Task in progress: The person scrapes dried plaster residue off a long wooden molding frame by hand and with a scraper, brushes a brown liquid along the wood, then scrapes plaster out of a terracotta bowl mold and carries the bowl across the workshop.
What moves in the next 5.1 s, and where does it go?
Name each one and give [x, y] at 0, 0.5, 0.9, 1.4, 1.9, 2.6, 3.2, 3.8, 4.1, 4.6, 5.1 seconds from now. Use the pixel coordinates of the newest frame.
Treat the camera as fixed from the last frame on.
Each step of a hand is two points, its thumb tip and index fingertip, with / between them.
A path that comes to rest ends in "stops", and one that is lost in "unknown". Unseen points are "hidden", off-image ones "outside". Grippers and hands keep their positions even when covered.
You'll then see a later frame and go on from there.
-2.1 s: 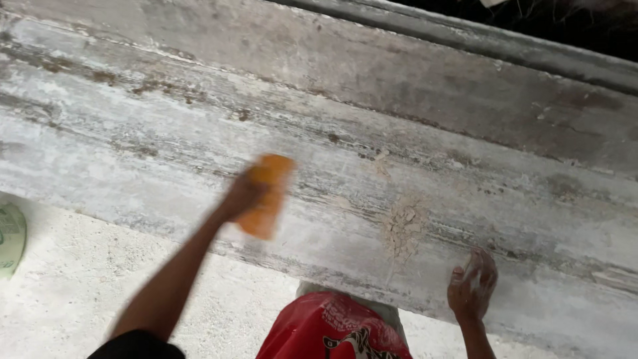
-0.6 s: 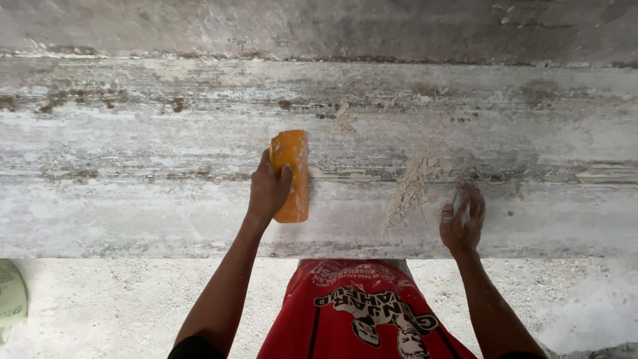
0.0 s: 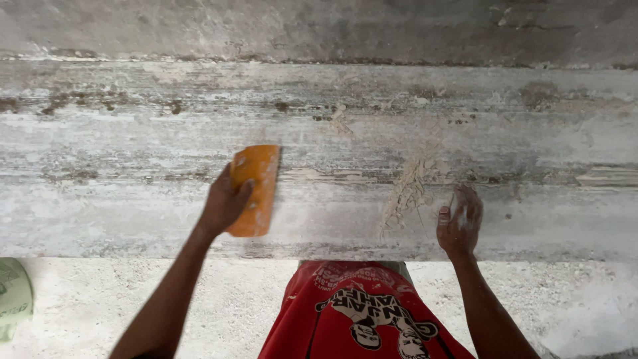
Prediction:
orange plastic scraper: [255, 190] [257, 186] [302, 168] [312, 157] [389, 174] [413, 167] [478, 125] [530, 109] [543, 109] [492, 170] [296, 242]
left hand: [256, 177]/[249, 162] [261, 170]/[255, 147] [298, 155]/[305, 137] [307, 150]/[310, 127] [383, 160]/[375, 136] [403, 158]/[404, 138] [482, 107]/[485, 81] [532, 98]/[533, 71] [536, 101]/[530, 74] [489, 163]/[481, 145] [302, 234]/[294, 218]
right hand: [445, 206]/[456, 189] [444, 202]/[456, 184] [445, 203]/[457, 184] [444, 201]/[455, 182] [446, 204]/[458, 186] [451, 210]/[466, 191] [454, 209]/[467, 191] [578, 195]/[596, 180] [583, 200]/[598, 182] [569, 190]/[584, 169] [634, 269]/outside

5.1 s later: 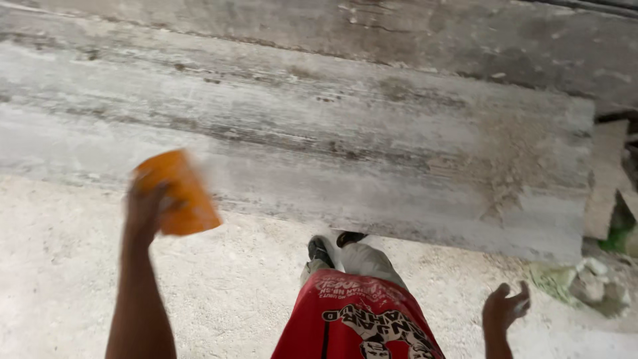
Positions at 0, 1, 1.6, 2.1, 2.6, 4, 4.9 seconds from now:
orange plastic scraper: [178, 193] [448, 221] [345, 197] [464, 178] [447, 179] [441, 186] [429, 182]
left hand: [183, 185]/[183, 174] [471, 242]/[470, 241] [346, 181]/[339, 173] [468, 164]/[453, 149] [450, 164]/[438, 150] [457, 203]/[454, 201] [434, 197]/[438, 194]
right hand: [505, 276]/[528, 273] [555, 284]/[555, 278] [554, 219]/[558, 210] [560, 229]/[560, 218] [558, 231]/[559, 222] [545, 235]/[565, 225] [542, 236]/[557, 224]

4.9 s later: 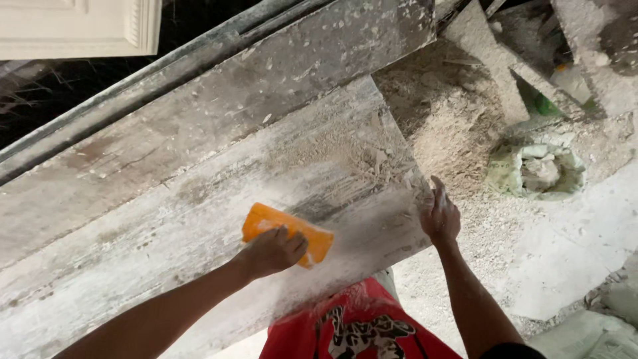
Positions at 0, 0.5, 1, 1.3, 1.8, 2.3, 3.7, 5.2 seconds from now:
orange plastic scraper: [288, 232] [330, 207] [301, 174] [283, 155] [341, 141] [296, 217] outside outside
left hand: [302, 242]/[304, 237] [355, 213]/[350, 214] [296, 185]/[294, 177] [280, 141]/[264, 129] [347, 124]/[331, 106] [291, 208]/[280, 196] outside outside
right hand: [428, 196]/[435, 175] [423, 196]/[433, 177] [431, 191]/[436, 176] [429, 198]/[433, 180] [427, 203]/[433, 184] [425, 183]/[421, 175] outside outside

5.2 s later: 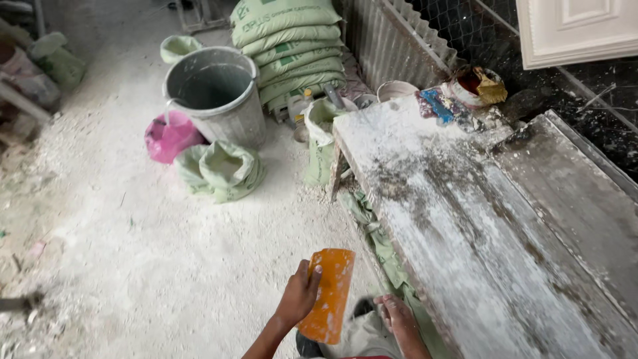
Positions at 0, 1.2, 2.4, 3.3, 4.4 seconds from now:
orange plastic scraper: [327, 295] [382, 142] [416, 127] [428, 117] [428, 117]
long brown molding frame with gray back: [578, 204] [578, 204] [578, 204] [578, 204] outside
left hand: [318, 271]/[312, 273] [366, 144]/[368, 147] [408, 125]/[401, 124] [487, 188]/[489, 172] [599, 250]/[617, 232]
right hand: [385, 295]/[376, 300] [421, 207]/[417, 209] unknown

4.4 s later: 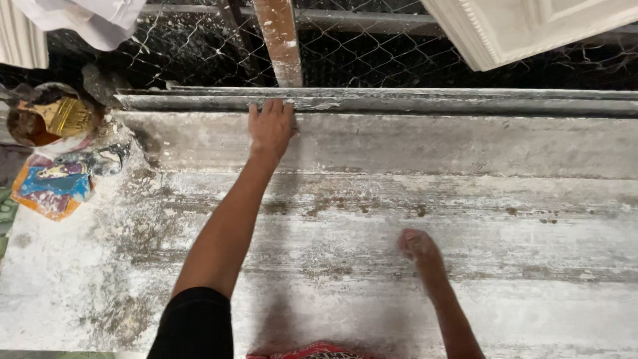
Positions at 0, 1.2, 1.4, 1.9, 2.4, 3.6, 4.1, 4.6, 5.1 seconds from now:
long brown molding frame with gray back: [389, 143] [439, 299] [421, 287] [432, 294] [388, 294] [345, 308] [286, 308] stops
paintbrush with black-tipped handle: [55, 113] [55, 113] [55, 113] [55, 113] [55, 113] [55, 113] [55, 113] [82, 111] [55, 102]
left hand: [296, 134]/[287, 108] [238, 325]/[234, 320] [268, 336]/[267, 330] [285, 345]/[285, 334] [253, 331]/[252, 313] [151, 287]/[140, 298] [99, 245]/[109, 252] [84, 106]/[90, 107] [79, 106]/[80, 111]
right hand: [408, 233]/[403, 247] [424, 332]/[425, 327] [463, 325]/[467, 331] [462, 334]/[470, 338] [455, 332]/[485, 340] [432, 293]/[451, 285] [221, 251]/[232, 256] [204, 251]/[217, 240] [193, 248]/[201, 229]

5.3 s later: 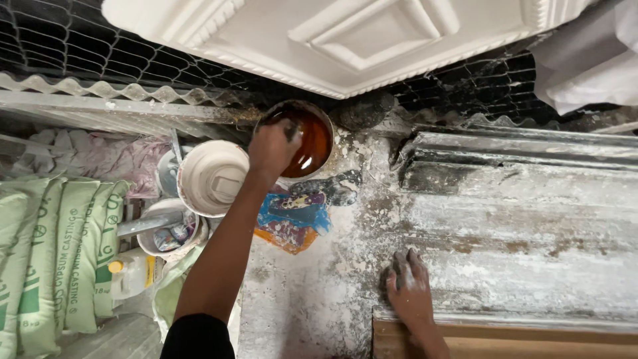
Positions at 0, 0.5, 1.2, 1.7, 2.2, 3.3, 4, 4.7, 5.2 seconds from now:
paintbrush with black-tipped handle: [291, 131] [267, 142] outside outside outside outside outside outside outside
left hand: [298, 131]/[291, 123] [275, 141]/[275, 132] outside outside outside outside outside outside outside
right hand: [393, 272]/[400, 251] [416, 284]/[422, 270] outside outside outside outside outside outside outside

